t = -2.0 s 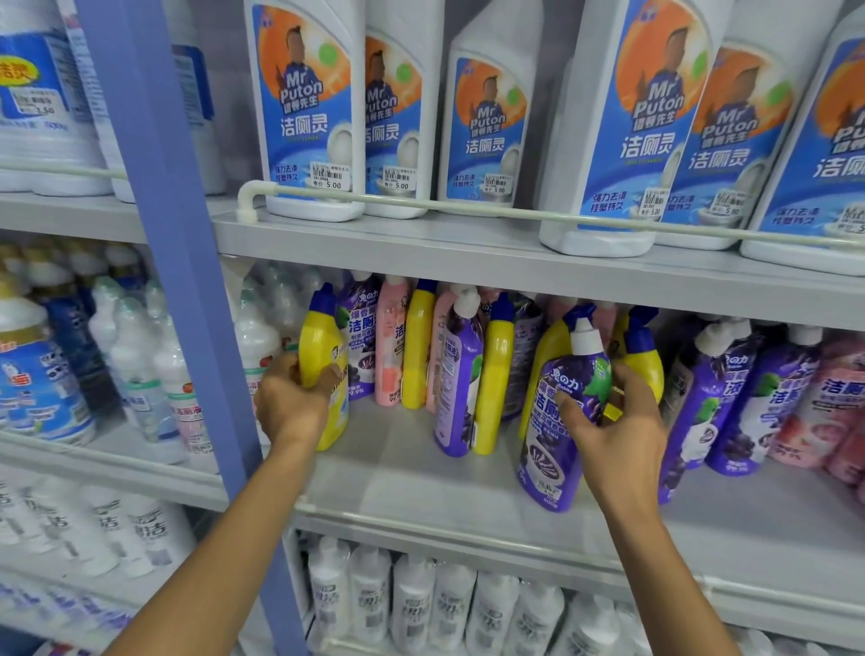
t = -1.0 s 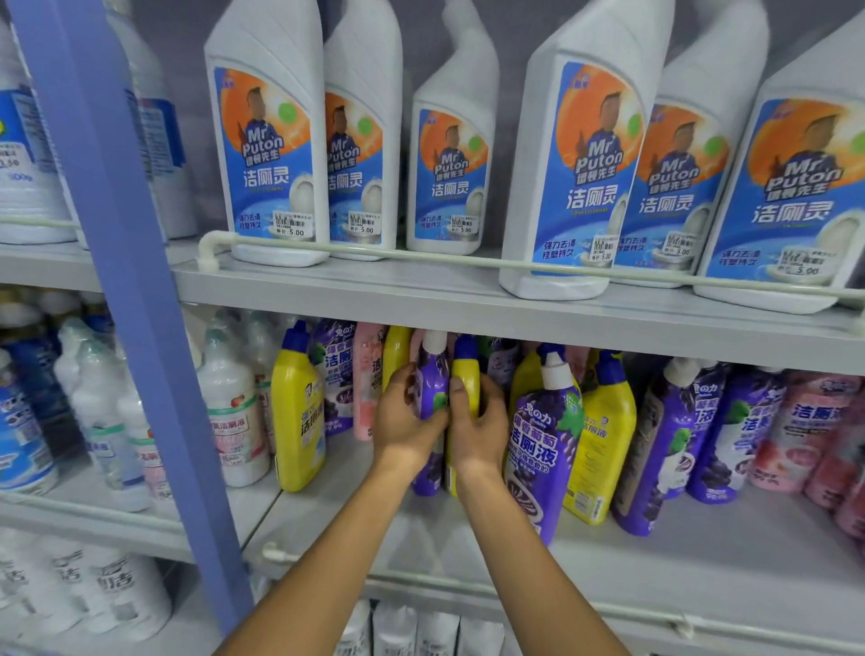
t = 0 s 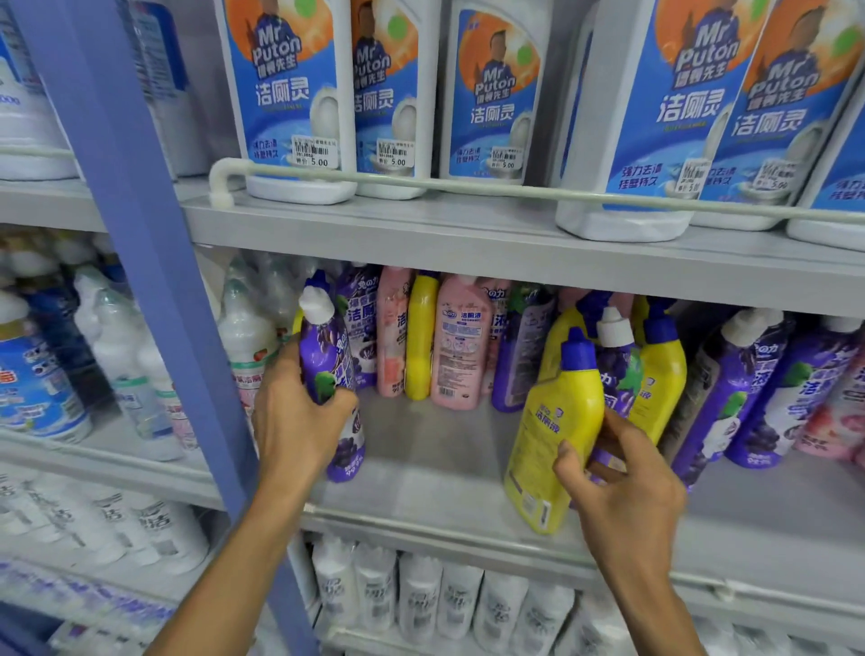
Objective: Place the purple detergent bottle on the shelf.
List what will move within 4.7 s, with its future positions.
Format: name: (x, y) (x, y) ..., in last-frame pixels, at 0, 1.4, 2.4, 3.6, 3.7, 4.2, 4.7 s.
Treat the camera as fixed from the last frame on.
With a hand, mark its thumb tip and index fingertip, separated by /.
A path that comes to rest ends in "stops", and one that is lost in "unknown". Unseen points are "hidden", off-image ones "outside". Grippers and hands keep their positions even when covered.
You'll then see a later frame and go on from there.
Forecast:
pink detergent bottle: (393, 331) (393, 331) (396, 311) (449, 442) (496, 452) outside outside
pink detergent bottle: (459, 342) (459, 342) (458, 348) (543, 429) (582, 434) outside outside
left hand: (346, 393)/(329, 356) (411, 343)/(373, 306) (399, 328)/(387, 315) (460, 439)/(448, 371) (511, 448)/(503, 379) outside outside/(856, 423)
right hand: (562, 449)/(593, 413) (447, 357)/(490, 320) (448, 319)/(472, 304) (519, 422)/(572, 390) (573, 431)/(631, 401) outside outside

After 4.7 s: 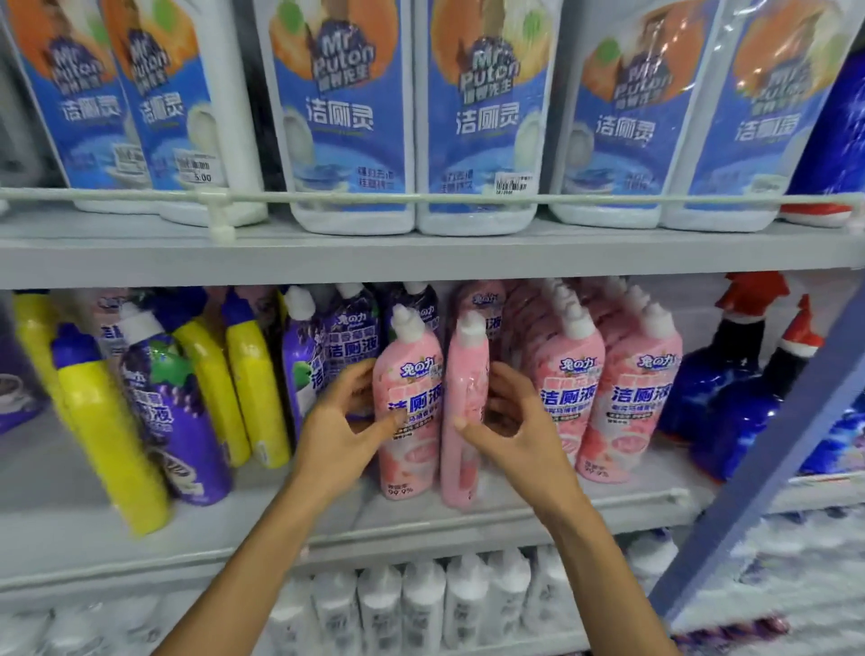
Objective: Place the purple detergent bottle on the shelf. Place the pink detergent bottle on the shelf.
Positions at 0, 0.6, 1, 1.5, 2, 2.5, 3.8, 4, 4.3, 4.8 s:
purple detergent bottle: (173, 410) (173, 410) (173, 410) (173, 410) (173, 410) (173, 410) (129, 411) (120, 410) (111, 411) (98, 414)
yellow detergent bottle: (111, 436) (111, 436) (111, 436) (111, 436) (111, 436) (111, 436) outside outside outside outside
pink detergent bottle: (408, 406) (378, 397) (372, 398) (372, 400) (431, 400) (467, 361) (423, 373) stops
pink detergent bottle: (465, 410) (472, 404) (482, 352) (476, 346) (473, 338) stops
left hand: (403, 417)/(389, 370) (378, 417)/(364, 367) (376, 414)/(361, 364) (372, 416)/(361, 368) (401, 413)/(400, 383) (288, 457)/(256, 412) outside outside outside (19, 326)/outside
right hand: (453, 418)/(483, 369) (432, 425)/(500, 405) (439, 376)/(500, 374) (450, 368)/(496, 370) (401, 427)/(472, 407) (436, 387)/(491, 378) (121, 416)/(178, 378) (115, 413)/(180, 376) (113, 414)/(175, 378) (111, 414)/(165, 380)

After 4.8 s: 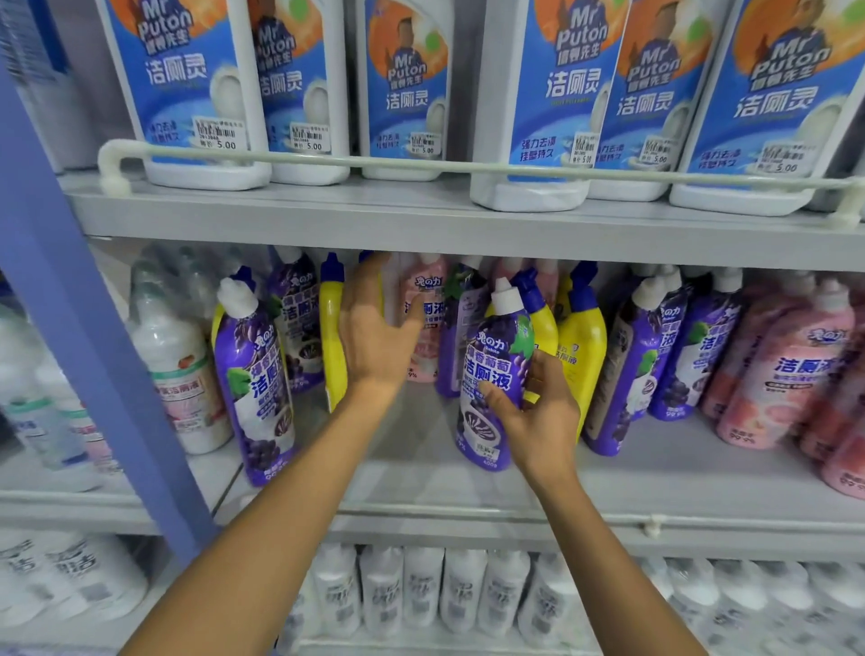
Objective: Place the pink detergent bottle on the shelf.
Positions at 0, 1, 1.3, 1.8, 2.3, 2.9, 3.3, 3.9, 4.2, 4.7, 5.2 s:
purple detergent bottle: (493, 381) (491, 377) (479, 376) (421, 346) (409, 278) stops
pink detergent bottle: (424, 318) (422, 330) (371, 382) (351, 392) (350, 391) (350, 390) (350, 391) (351, 391) (353, 390) stops
yellow detergent bottle: (541, 331) (541, 331) (541, 331) (541, 331) (518, 366) (468, 373) (402, 366) stops
yellow detergent bottle: (581, 358) (581, 358) (581, 358) (581, 358) (581, 358) (581, 358) (581, 358) (581, 358) (559, 368) (554, 368) (487, 358)
yellow detergent bottle: hidden hidden hidden (510, 323) (510, 323) (510, 323) (510, 323) (510, 323) (510, 323) (510, 323) (455, 341)
left hand: (420, 298)/(392, 261) (440, 315)/(417, 289) (395, 349)/(369, 323) (366, 361)/(338, 330) (364, 363)/(340, 330) (364, 365)/(340, 330) (368, 366)/(341, 331) (372, 366)/(340, 327) stops
right hand: (483, 383)/(523, 356) (482, 389)/(518, 364) (465, 399)/(499, 373) (409, 359)/(441, 337) (538, 337)/(577, 302) (470, 376)/(496, 362) (392, 372)/(423, 357) (591, 345)/(638, 310) (559, 361)/(596, 313) (558, 342)/(593, 327) (480, 336)/(510, 318)

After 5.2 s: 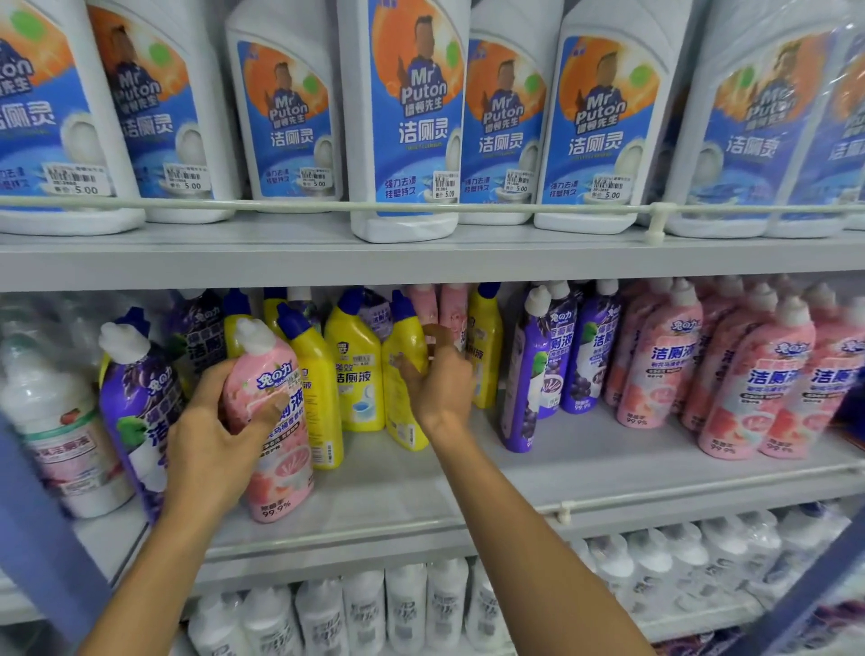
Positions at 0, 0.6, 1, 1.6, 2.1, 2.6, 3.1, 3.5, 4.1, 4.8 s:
pink detergent bottle: (270, 423) (273, 421) (275, 417) (287, 423) (362, 421) (466, 421) (565, 408) (599, 403) (604, 400) (678, 392)
pink detergent bottle: (454, 314) (454, 314) (454, 333) (445, 375) (454, 402) (522, 416) (630, 408) (670, 369) (679, 369) (671, 336)
left hand: (284, 397)/(252, 359) (287, 397)/(252, 360) (289, 396)/(257, 361) (305, 401)/(279, 365) (379, 440)/(361, 413) (479, 443)/(470, 409) (585, 431)/(568, 400) (614, 428)/(597, 404) (615, 427)/(600, 395) (551, 374)/(521, 342)
right hand: (395, 355)/(423, 335) (433, 347)/(446, 337) (442, 303)/(452, 302) (446, 340)/(453, 325) (442, 425)/(467, 383) (545, 440)/(555, 391) (628, 434)/(654, 388) (660, 389)/(701, 364) (676, 391)/(713, 369) (657, 382)/(727, 357)

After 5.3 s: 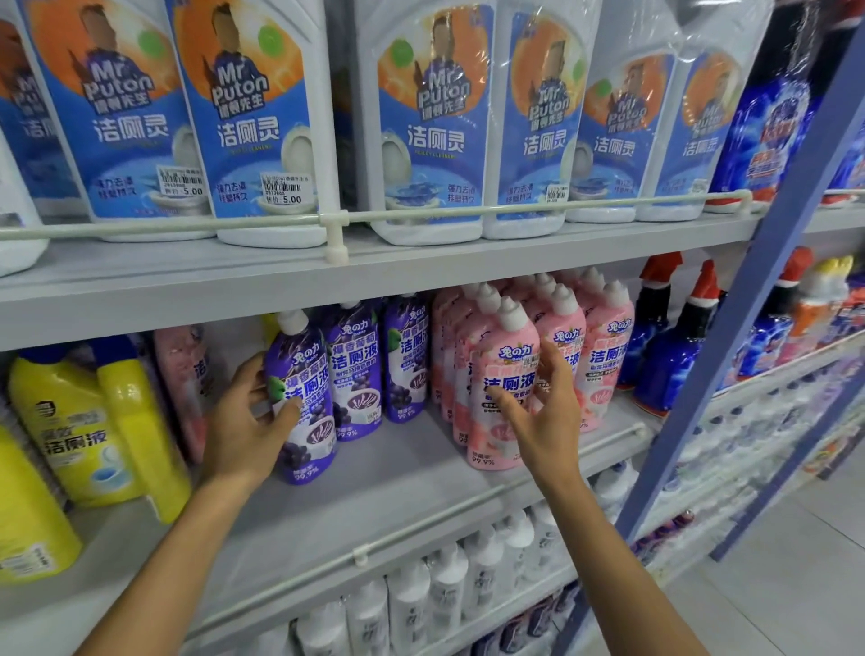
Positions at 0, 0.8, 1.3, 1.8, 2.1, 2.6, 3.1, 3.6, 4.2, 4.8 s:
pink detergent bottle: (501, 390) (508, 388) (505, 390) (509, 387) (513, 385) stops
left hand: (290, 408)/(281, 362) (453, 404)/(411, 349) (528, 410)/(468, 369) (532, 406)/(478, 367) (538, 398)/(490, 364) (505, 364)/(463, 336) (513, 374)/(488, 370) (458, 347)/(451, 327) (473, 300)/(464, 283) (467, 276)/(464, 274)
right hand: (489, 388)/(539, 341) (536, 378)/(566, 339) (597, 363)/(615, 326) (600, 362)/(617, 326) (598, 364)/(608, 326) (609, 348)/(640, 319) (529, 391)/(546, 348) (520, 388)/(546, 342) stops

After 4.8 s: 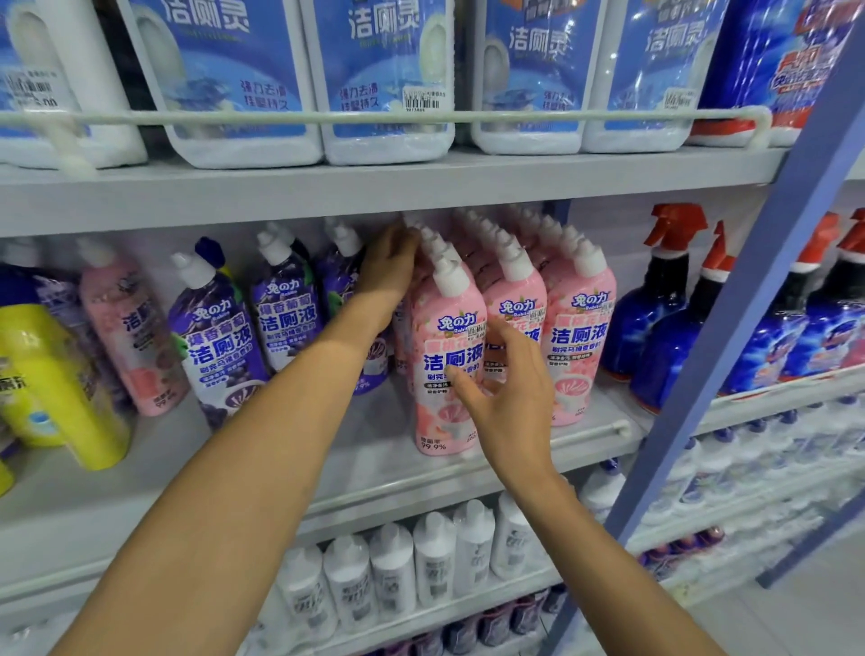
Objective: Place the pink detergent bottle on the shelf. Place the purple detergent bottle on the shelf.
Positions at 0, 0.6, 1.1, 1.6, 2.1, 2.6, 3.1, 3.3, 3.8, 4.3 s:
purple detergent bottle: (216, 345) (216, 345) (216, 345) (216, 345) (216, 345) (216, 345) (216, 345) (216, 345) (220, 354) (245, 347)
pink detergent bottle: (132, 331) (132, 331) (132, 331) (132, 331) (132, 331) (132, 331) (132, 331) (132, 331) (147, 291) (139, 358)
left hand: (415, 234)/(420, 233) (420, 269)/(422, 265) (461, 412)/(433, 359) (464, 402)/(443, 366) (476, 397)/(446, 362) (382, 383)/(339, 346) (121, 357)/(79, 332) (122, 301)/(87, 269) (162, 284)/(124, 280) (146, 321)/(128, 321)
right hand: (452, 369)/(492, 318) (431, 370)/(488, 320) (577, 334)/(608, 303) (581, 334)/(595, 299) (589, 335)/(602, 299) (525, 340)/(565, 304) (156, 360)/(211, 302) (167, 326)/(230, 272) (184, 327)/(225, 270) (201, 321)/(262, 272)

